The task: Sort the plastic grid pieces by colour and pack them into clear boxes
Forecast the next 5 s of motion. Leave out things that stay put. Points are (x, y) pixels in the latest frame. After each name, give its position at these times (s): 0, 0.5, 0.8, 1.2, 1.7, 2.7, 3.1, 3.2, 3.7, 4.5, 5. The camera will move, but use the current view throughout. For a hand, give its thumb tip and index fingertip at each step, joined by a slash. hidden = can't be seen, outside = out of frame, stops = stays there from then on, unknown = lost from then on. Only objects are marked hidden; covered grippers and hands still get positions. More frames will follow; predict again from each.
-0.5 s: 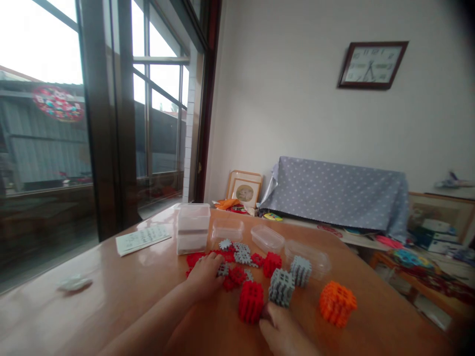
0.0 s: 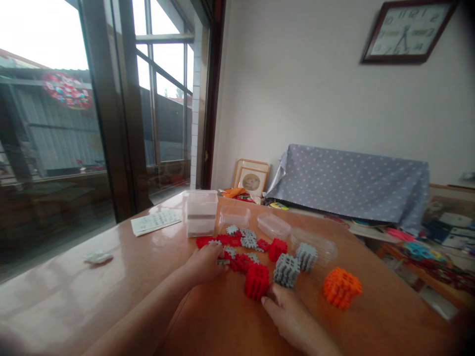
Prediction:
red plastic grid piece: hidden hidden hidden hidden (230, 244) (258, 263) (260, 266) stops
left hand: (225, 267)/(222, 263) (216, 248)/(220, 243) (227, 264)/(225, 256) (221, 265)/(225, 262) (233, 249)/(230, 248) (256, 267)/(254, 254) (251, 259)/(250, 255) (250, 262)/(249, 258) (249, 272)/(251, 268) (222, 256)/(222, 256) (242, 272)/(246, 266)
right hand: (263, 298)/(264, 304) (264, 297)/(265, 304) (263, 297)/(265, 303) (263, 297)/(262, 300) (263, 297)/(264, 301) (265, 280)/(270, 257) (266, 279)/(269, 260) (265, 279)/(268, 262) (264, 280)/(268, 262) (269, 275)/(269, 263) (270, 274)/(270, 264)

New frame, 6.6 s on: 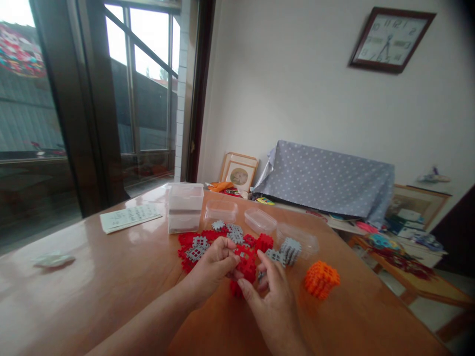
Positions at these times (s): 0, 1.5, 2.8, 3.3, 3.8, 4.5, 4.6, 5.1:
grey plastic grid piece: (212, 251) (212, 251) (212, 251) (212, 251) (202, 249) (190, 247) stops
left hand: (241, 257)/(234, 251) (235, 274)/(236, 270) (206, 246)/(206, 245) (202, 265)/(207, 254) (215, 269)/(221, 256) (222, 255)/(222, 259) (224, 259)/(223, 260) (225, 260)/(223, 262)
right hand: (247, 278)/(259, 253) (252, 276)/(255, 257) (261, 269)/(258, 259) stops

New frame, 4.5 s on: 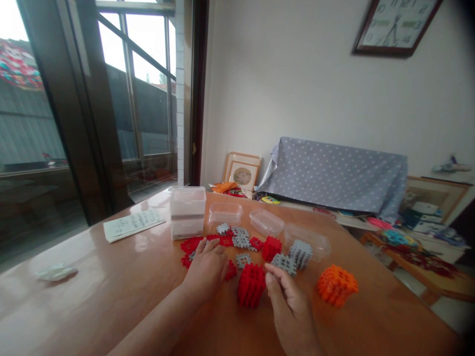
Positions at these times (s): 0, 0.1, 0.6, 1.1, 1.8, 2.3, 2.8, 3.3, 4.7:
red plastic grid piece: (230, 269) (230, 269) (230, 263) (231, 248) (252, 269) stops
left hand: (228, 262)/(228, 266) (230, 266)/(229, 267) (231, 267)/(229, 268) (229, 244)/(227, 256) (245, 261)/(243, 259) (243, 260)/(244, 257) (242, 268)/(242, 267) (227, 255)/(228, 255) (223, 245)/(228, 245)
right hand: (270, 278)/(265, 268) (271, 277)/(265, 268) (271, 277)/(264, 268) (272, 277)/(266, 268) (261, 287)/(269, 257) (262, 284)/(266, 263) (261, 284)/(264, 262) (267, 280)/(269, 262) (275, 277)/(272, 265)

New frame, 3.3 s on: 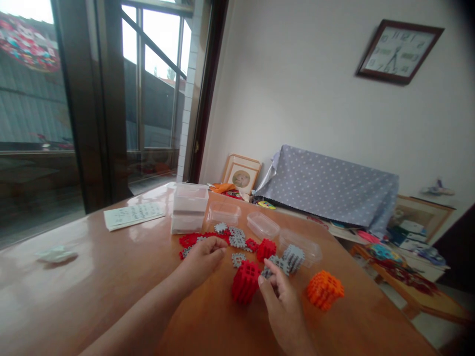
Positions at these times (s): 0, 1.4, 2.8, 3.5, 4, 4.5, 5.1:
red plastic grid piece: hidden (223, 244) (277, 238) (269, 242) stops
left hand: (227, 252)/(226, 252) (224, 241)/(228, 242) (227, 240)/(231, 246) (234, 251)/(232, 258) (243, 266)/(240, 269) (241, 266)/(241, 270) (244, 268)/(242, 273)
right hand: (263, 277)/(265, 262) (270, 275)/(268, 264) (274, 245)/(274, 238) (277, 242)/(278, 244) (258, 287)/(262, 288) (262, 285)/(262, 289) (262, 283)/(262, 286)

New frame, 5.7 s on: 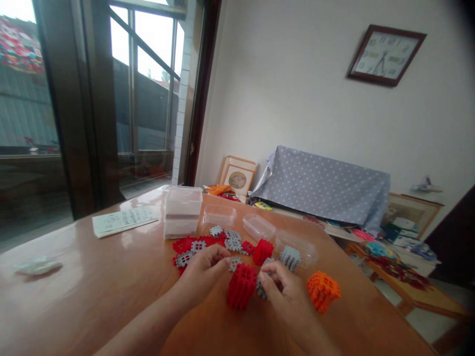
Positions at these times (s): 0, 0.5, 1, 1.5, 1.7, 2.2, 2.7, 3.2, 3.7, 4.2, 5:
red plastic grid piece: (248, 247) (248, 247) (250, 245) (251, 245) (249, 245) (244, 240) (250, 268) (248, 268) stops
left hand: (231, 260)/(229, 263) (230, 236)/(228, 238) (249, 253)/(253, 241) (252, 252)/(252, 244) (251, 252)/(251, 241) (243, 249)/(247, 239) (246, 283)/(256, 267) (245, 283)/(256, 268) (241, 289)/(249, 262) stops
right hand: (262, 275)/(260, 279) (281, 263)/(279, 278) (298, 258)/(292, 270) (298, 257)/(291, 268) (298, 258)/(292, 269) (296, 259)/(290, 269) (292, 260)/(287, 269) (290, 260)/(286, 270) (275, 271)/(270, 284) (269, 282)/(262, 292) (267, 284)/(264, 294)

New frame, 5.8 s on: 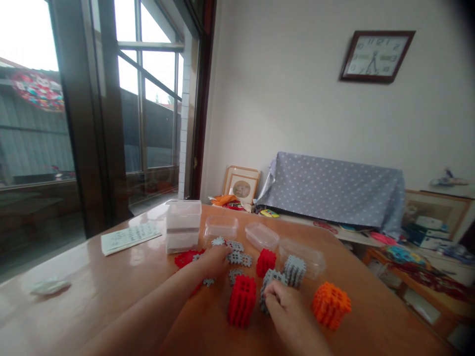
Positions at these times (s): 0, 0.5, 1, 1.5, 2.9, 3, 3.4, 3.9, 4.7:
red plastic grid piece: (222, 251) (223, 251) (224, 250) (222, 246) (248, 272) (248, 273) (255, 277) (247, 281) (244, 285)
left hand: (231, 265)/(234, 261) (217, 258)/(221, 254) (219, 262)/(221, 258) (217, 245)/(221, 244) (238, 271)/(233, 276) (238, 272)/(233, 277) (231, 263)/(230, 269) (231, 283)/(231, 279) (191, 260)/(189, 263)
right hand: (270, 295)/(270, 307) (269, 291)/(268, 303) (267, 288)/(268, 302) (265, 286)/(267, 301) (252, 291)/(263, 263) (250, 293)/(261, 264) (258, 288)/(262, 268) (253, 296)/(255, 275) (264, 282)/(264, 270)

